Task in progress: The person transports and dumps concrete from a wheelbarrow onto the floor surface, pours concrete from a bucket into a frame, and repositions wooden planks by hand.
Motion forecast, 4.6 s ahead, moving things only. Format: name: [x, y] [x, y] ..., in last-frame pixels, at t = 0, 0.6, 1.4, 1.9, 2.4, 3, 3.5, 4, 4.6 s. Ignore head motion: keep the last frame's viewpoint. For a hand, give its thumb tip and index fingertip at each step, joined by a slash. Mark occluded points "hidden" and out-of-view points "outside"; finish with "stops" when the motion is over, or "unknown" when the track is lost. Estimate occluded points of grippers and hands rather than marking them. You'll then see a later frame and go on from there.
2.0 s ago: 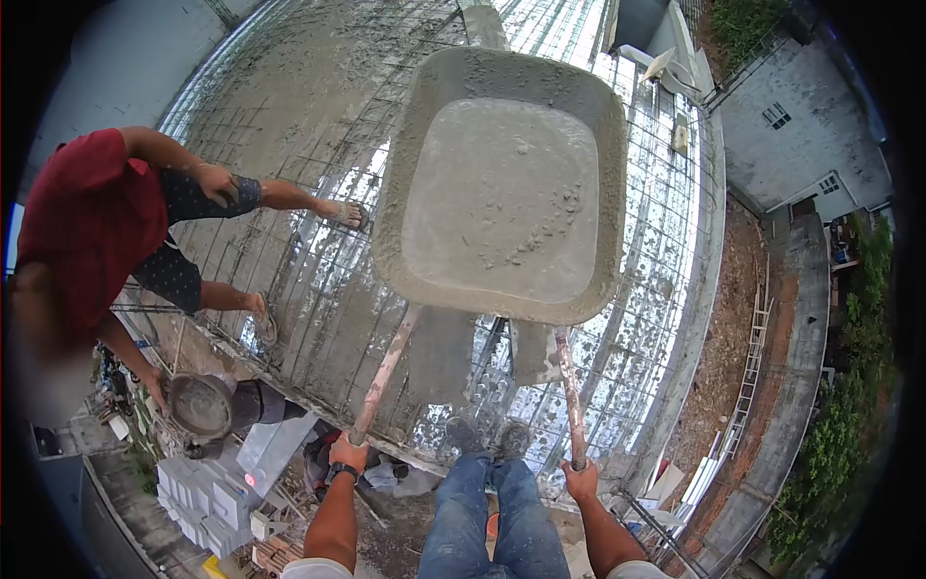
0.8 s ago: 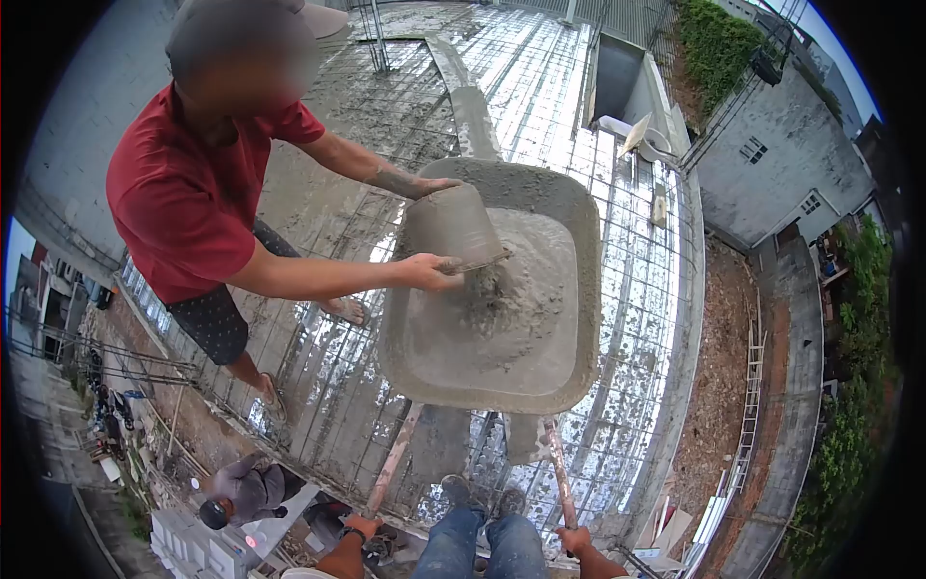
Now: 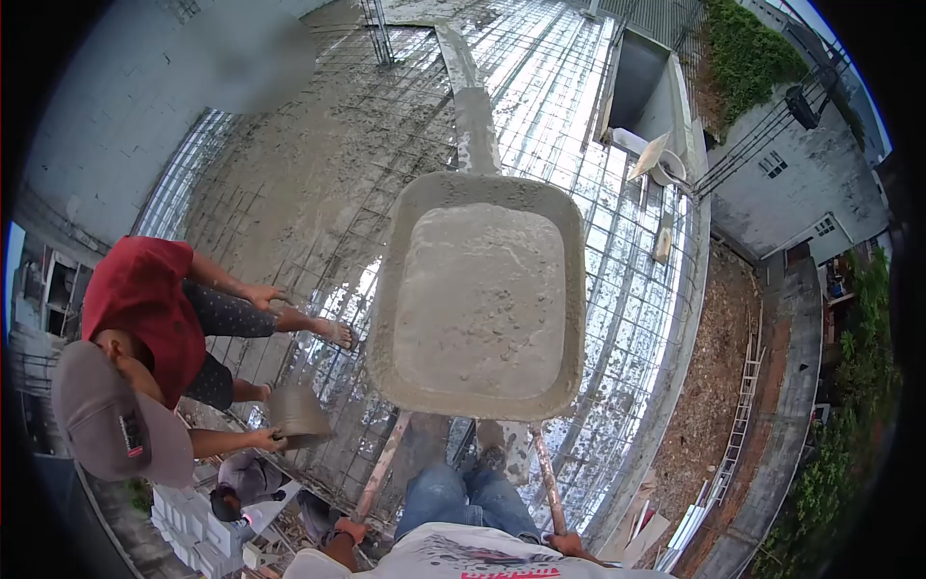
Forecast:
concrete-coated wheelbarrow: [479, 300] [480, 201] [481, 83] [467, 39] [455, 6] outside outside outside outside
left hand: [369, 525]/[352, 527] [373, 415]/[355, 421] [419, 210]/[404, 224] [428, 103]/[416, 113] [430, 44]/[424, 52] outside/[413, 4] outside outside outside
right hand: [545, 537]/[557, 543] [567, 426]/[576, 438] [583, 168]/[594, 173] [551, 83]/[559, 86] [520, 24]/[526, 25] outside outside outside outside

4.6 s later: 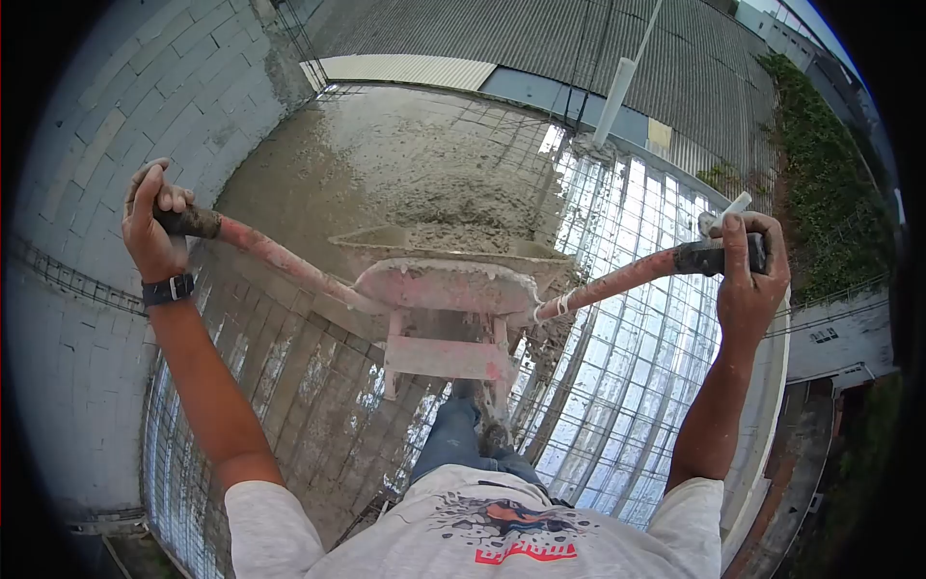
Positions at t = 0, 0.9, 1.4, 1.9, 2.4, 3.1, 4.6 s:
concrete-coated wheelbarrow: [449, 282] [394, 172] [407, 453] [449, 550] outside outside outside
left hand: [152, 174]/[161, 161] [187, 75]/[189, 88] [136, 458]/[147, 426] outside outside outside unknown
right hand: [735, 217]/[736, 223] outside/[600, 7] [748, 267]/[703, 275] outside/[606, 560] outside outside unknown

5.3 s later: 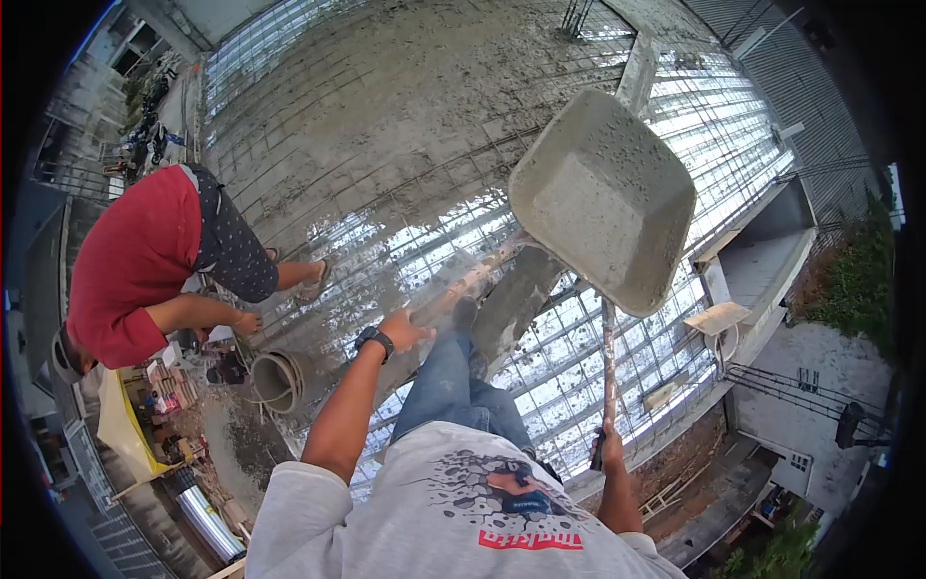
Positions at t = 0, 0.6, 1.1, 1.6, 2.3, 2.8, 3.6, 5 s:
concrete-coated wheelbarrow: [600, 207] [518, 315] [476, 371] [435, 418] [393, 435] [393, 425] [422, 393] [422, 393]
left hand: [434, 335]/[419, 324] [335, 411]/[322, 383] [303, 449]/[291, 436] [293, 473]/[277, 452] [269, 491]/[258, 479] [277, 475]/[269, 464] [292, 521]/[281, 507] [318, 571]/[312, 561]
right hand: [610, 419]/[598, 432] [486, 492]/[479, 498] [441, 526]/[436, 529] [417, 537]/[413, 541] [371, 551]/[371, 552] [370, 539]/[373, 540] [369, 538]/[377, 541] [372, 555]/[377, 552]

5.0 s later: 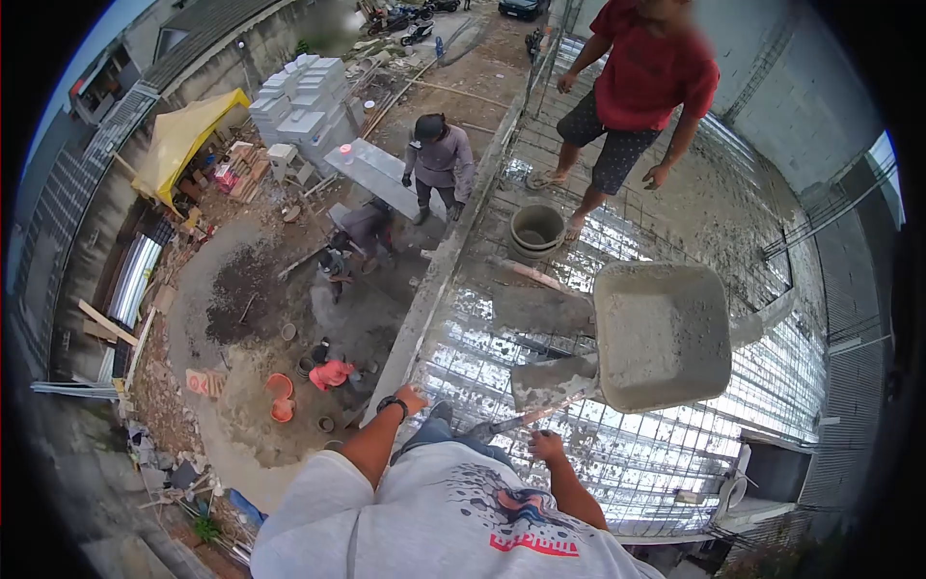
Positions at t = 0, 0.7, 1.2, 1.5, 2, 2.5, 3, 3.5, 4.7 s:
left hand: [430, 404]/[418, 390] [411, 419]/[401, 408] [414, 399]/[406, 385] [408, 398]/[402, 382] [411, 403]/[402, 389] [424, 397]/[416, 387] [492, 424]/[485, 414] [515, 433]/[507, 421] [471, 410]/[459, 398]
right hand: [533, 432]/[529, 434] [527, 428]/[530, 429] [522, 448]/[530, 449] [512, 445]/[521, 444] [516, 433]/[521, 437] [530, 453]/[531, 461] [573, 488]/[573, 496] [590, 511]/[587, 517] [565, 485]/[565, 486]

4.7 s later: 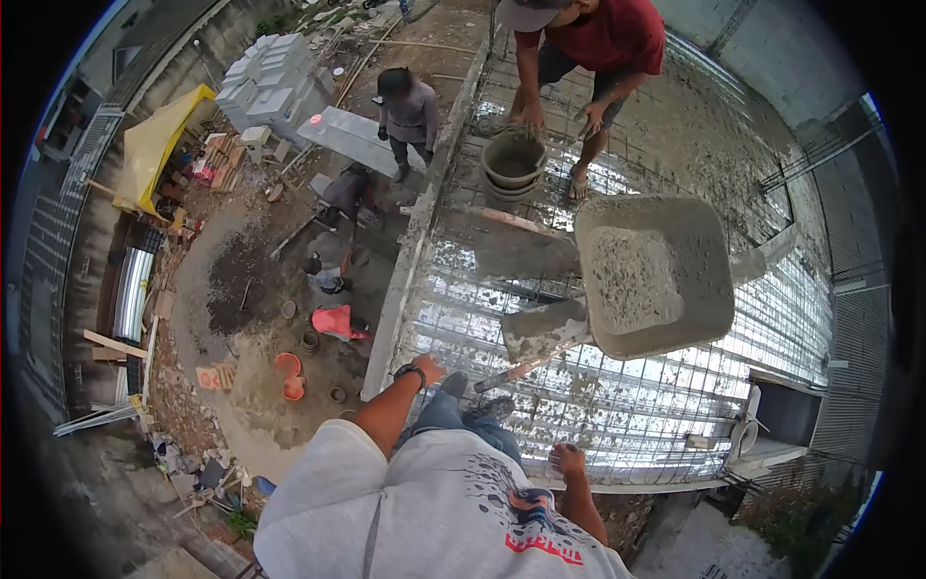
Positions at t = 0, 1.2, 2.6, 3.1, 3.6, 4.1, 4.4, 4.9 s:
left hand: [447, 371]/[435, 360] [415, 378]/[405, 368] [432, 381]/[420, 366] [475, 374]/[463, 358] [590, 375]/[576, 372] [587, 398]/[571, 391] [654, 375]/[642, 379] [683, 338]/[675, 337]
right hand: [557, 445]/[558, 445] [552, 428]/[557, 432] [552, 436]/[557, 438] [585, 459]/[580, 464] [658, 490]/[654, 494] [715, 433]/[711, 436] [747, 415]/[746, 419] [776, 389]/[772, 394]

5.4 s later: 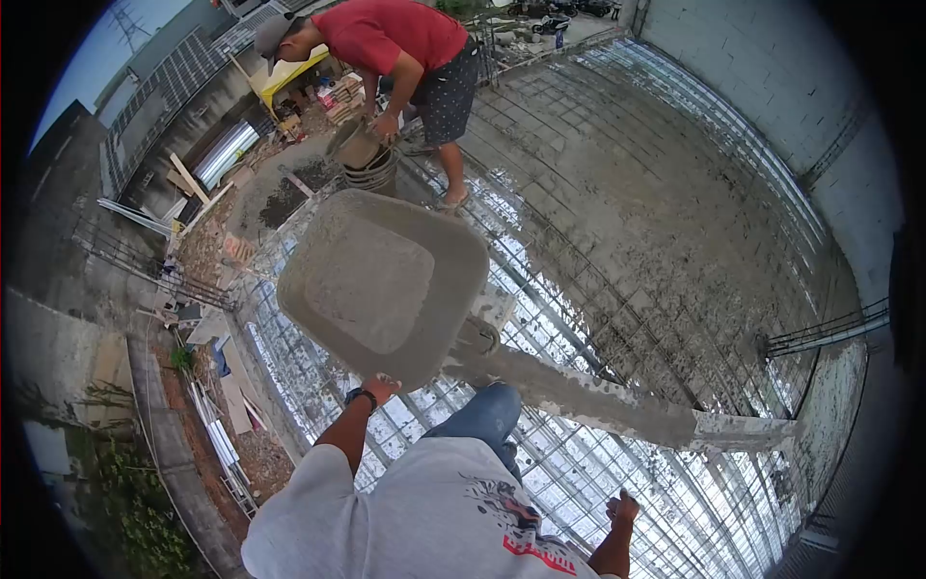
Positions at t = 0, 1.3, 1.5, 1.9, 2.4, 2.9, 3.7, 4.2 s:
left hand: [397, 385]/[387, 379] [506, 259]/[483, 275] [515, 231]/[492, 248] [504, 206]/[487, 220] [486, 210]/[472, 221] [495, 216]/[477, 226] [519, 222]/[497, 232] [524, 233]/[505, 241]
right hand: [624, 490]/[618, 495] [688, 251]/[689, 254] [685, 224]/[687, 227] [668, 231]/[671, 236] [638, 180]/[642, 183] [648, 205]/[652, 209] [658, 236]/[661, 239] [660, 243]/[662, 249]

